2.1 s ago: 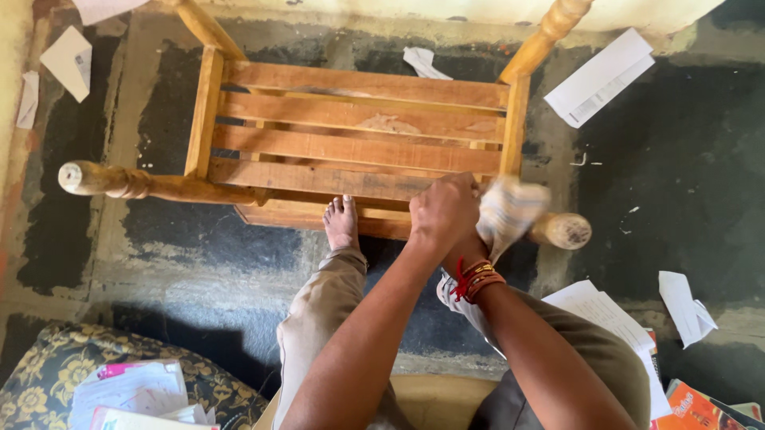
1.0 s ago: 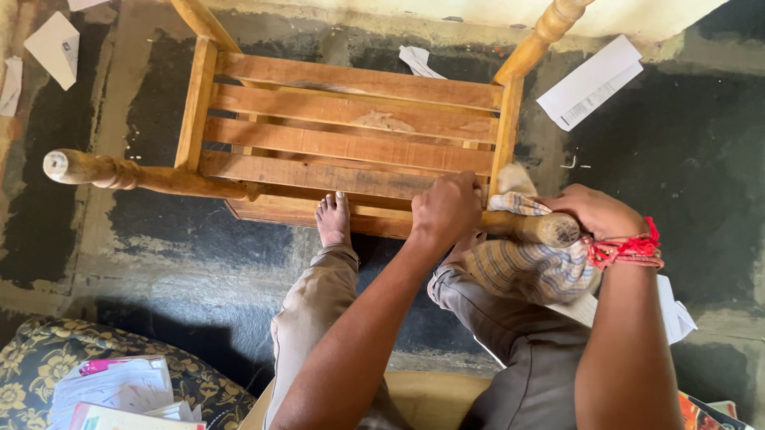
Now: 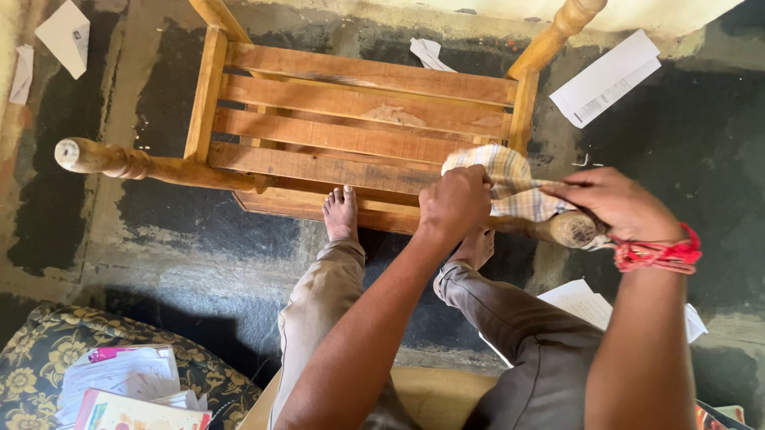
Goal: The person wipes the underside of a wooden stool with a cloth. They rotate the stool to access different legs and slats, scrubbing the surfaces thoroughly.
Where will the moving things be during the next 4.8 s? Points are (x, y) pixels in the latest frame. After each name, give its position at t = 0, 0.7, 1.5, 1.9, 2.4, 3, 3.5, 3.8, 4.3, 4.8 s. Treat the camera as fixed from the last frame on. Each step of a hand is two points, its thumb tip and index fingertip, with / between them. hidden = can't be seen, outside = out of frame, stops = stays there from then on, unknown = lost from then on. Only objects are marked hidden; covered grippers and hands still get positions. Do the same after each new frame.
checked cloth: (508, 182) (523, 203) (572, 148) (565, 137) (565, 128) (525, 183) (528, 196) (512, 202) (493, 223) (507, 214)
left hand: (480, 186)/(483, 184) (483, 186)/(480, 185) (472, 184)/(472, 185) (473, 183)/(473, 183) (473, 183)/(474, 184) (507, 208)/(500, 161) (510, 214)/(493, 200) (498, 221)/(475, 213) (529, 215)/(494, 209) (513, 170)/(499, 200)
right hand: (557, 189)/(549, 196) (548, 193)/(537, 201) (597, 141)/(607, 135) (590, 137)/(599, 125) (590, 131)/(598, 119) (527, 168)/(531, 156) (561, 170)/(567, 145) (565, 173)/(574, 152) (578, 170)/(582, 155) (581, 158)/(579, 140)

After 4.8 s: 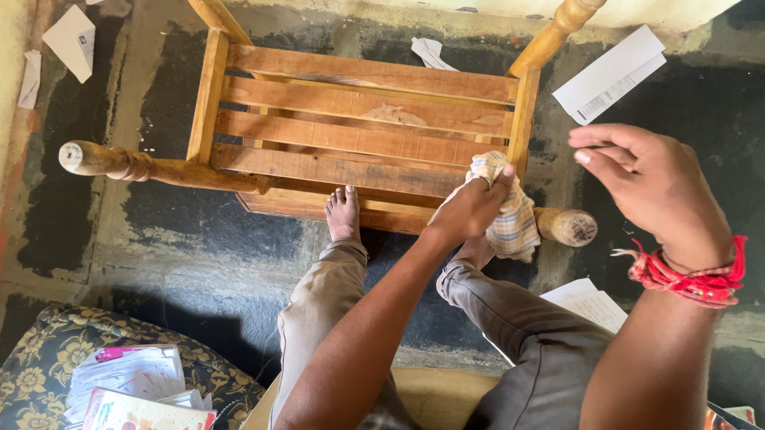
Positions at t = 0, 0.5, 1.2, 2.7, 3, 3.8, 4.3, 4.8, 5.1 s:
checked cloth: (507, 211) (508, 209) (522, 211) (516, 195) (515, 191) (515, 198) (537, 239) (532, 243) (516, 234)
left hand: (513, 168)/(499, 198) (531, 208)/(511, 229) (539, 238)/(535, 225) (556, 243)/(533, 208) (561, 239)/(534, 208) (542, 253)/(515, 237) (581, 272)/(592, 261) (598, 262)/(599, 251) (555, 280)/(547, 269)
right hand: (581, 155)/(580, 136) (570, 166)/(572, 146) (583, 157)/(577, 144) (561, 172)/(563, 155) (559, 172)/(563, 157) (559, 170)/(560, 154) (588, 184)/(596, 162) (593, 219)/(591, 208) (582, 196)/(558, 183)

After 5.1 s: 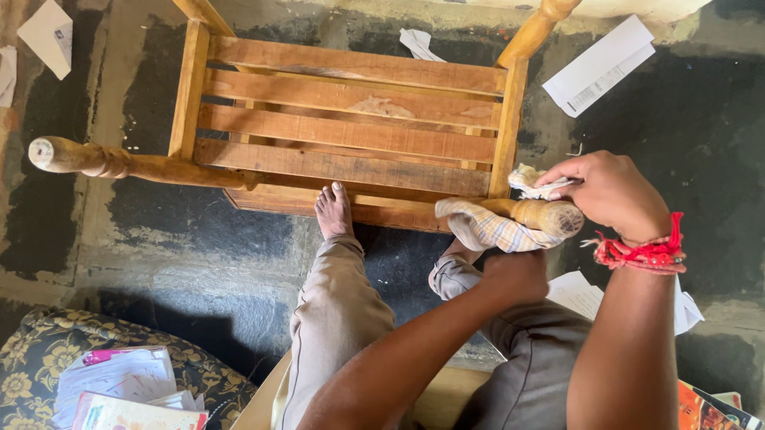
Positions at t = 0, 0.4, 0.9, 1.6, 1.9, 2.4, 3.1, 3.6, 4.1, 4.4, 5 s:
checked cloth: (502, 229) (502, 222) (496, 193) (501, 193) (499, 191) (481, 186) (482, 204) (479, 231) (511, 237) (503, 231) (491, 229)
left hand: (542, 274)/(535, 264) (512, 260)/(493, 233) (548, 246)/(488, 184) (520, 233)/(519, 198) (513, 224)/(514, 190) (509, 223)/(494, 184) (495, 235)/(492, 215) (528, 257)/(519, 259) (548, 253)/(548, 240) (511, 268)/(509, 260) (456, 218)/(455, 211)
right hand: (566, 190)/(542, 178) (561, 240)/(548, 201) (565, 201)/(547, 192) (551, 202)/(544, 192) (535, 202)/(527, 196) (505, 202)/(508, 197) (518, 194)/(513, 188) (518, 186)/(516, 176) (518, 184)/(512, 193) (516, 185)/(510, 200) (484, 207)/(485, 211)

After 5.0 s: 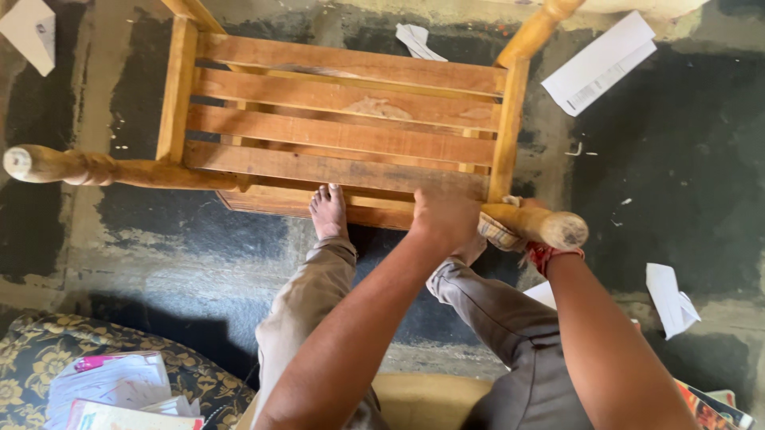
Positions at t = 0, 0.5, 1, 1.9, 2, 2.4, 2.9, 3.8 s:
checked cloth: (500, 232) hidden hidden (545, 209) (539, 210) (521, 219) (463, 218) (442, 244)
left hand: (465, 225)/(464, 217) (477, 221)/(477, 221) (479, 222)/(477, 215) (531, 238)/(542, 201) (530, 237)/(533, 194) (536, 243)/(532, 204) (483, 237)/(468, 217) (440, 229)/(432, 220)
right hand: (492, 210)/(493, 213) (490, 216)/(489, 216) (487, 208)/(485, 206) (511, 255)/(469, 249) (421, 299)/(407, 283) (386, 335)/(377, 318) (352, 404)/(340, 382) (364, 397)/(363, 361)

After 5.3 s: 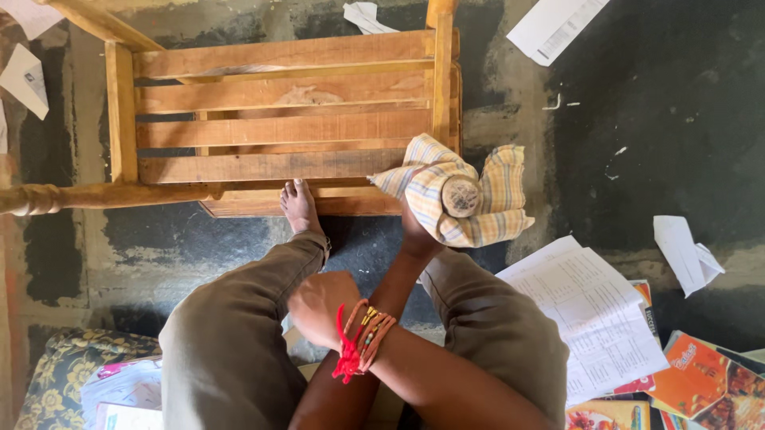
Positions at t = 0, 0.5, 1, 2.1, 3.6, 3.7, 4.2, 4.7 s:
checked cloth: (454, 197) (435, 191) (431, 219) (407, 271) (565, 202) (509, 199) (478, 213) (523, 149)
left hand: (468, 200)/(452, 168) (462, 205)/(453, 178) (453, 225)/(446, 210) (415, 219)/(401, 186) (495, 194)/(495, 163) (477, 191)/(490, 159) (490, 204)/(497, 168) (494, 207)/(503, 165)
right hand: (311, 321)/(317, 316) (312, 313)/(313, 311) (305, 305)/(313, 308) (397, 181)/(386, 174) (580, 214)/(583, 180) (533, 228)/(531, 177) (477, 227)/(478, 211) (478, 190)/(505, 159)

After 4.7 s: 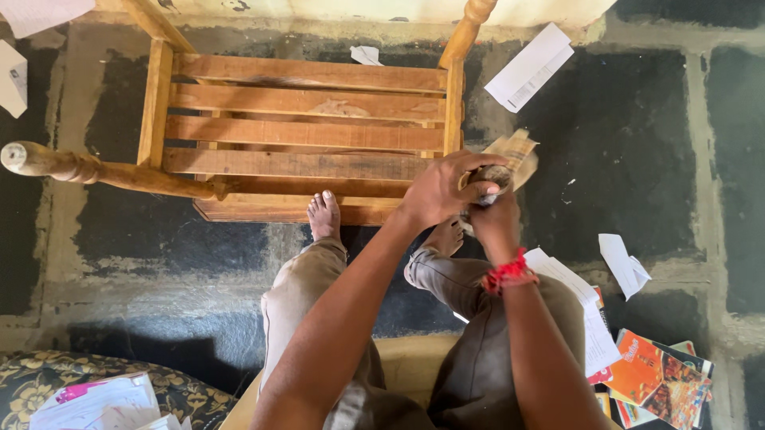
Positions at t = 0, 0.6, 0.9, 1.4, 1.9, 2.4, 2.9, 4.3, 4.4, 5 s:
checked cloth: (504, 165) (478, 197) (468, 209) (454, 226) (410, 225) (370, 224) (362, 227) (412, 211) (412, 211) (422, 203)
left hand: (496, 193)/(502, 163) (456, 185)/(472, 162) (449, 173)/(453, 168) (417, 177)/(423, 167) (413, 196)/(408, 178) (415, 192)/(413, 190) (406, 198)/(405, 197) (392, 223)/(392, 220) (391, 225)/(392, 222) (398, 229)/(410, 200)
right hand: (468, 196)/(489, 173) (443, 193)/(465, 179) (431, 204)/(451, 188) (417, 216)/(435, 199) (411, 223)/(433, 205) (397, 224)/(425, 208) (417, 225)/(456, 205) (413, 241)/(416, 235) (414, 240)/(418, 235) (401, 233)/(412, 225)

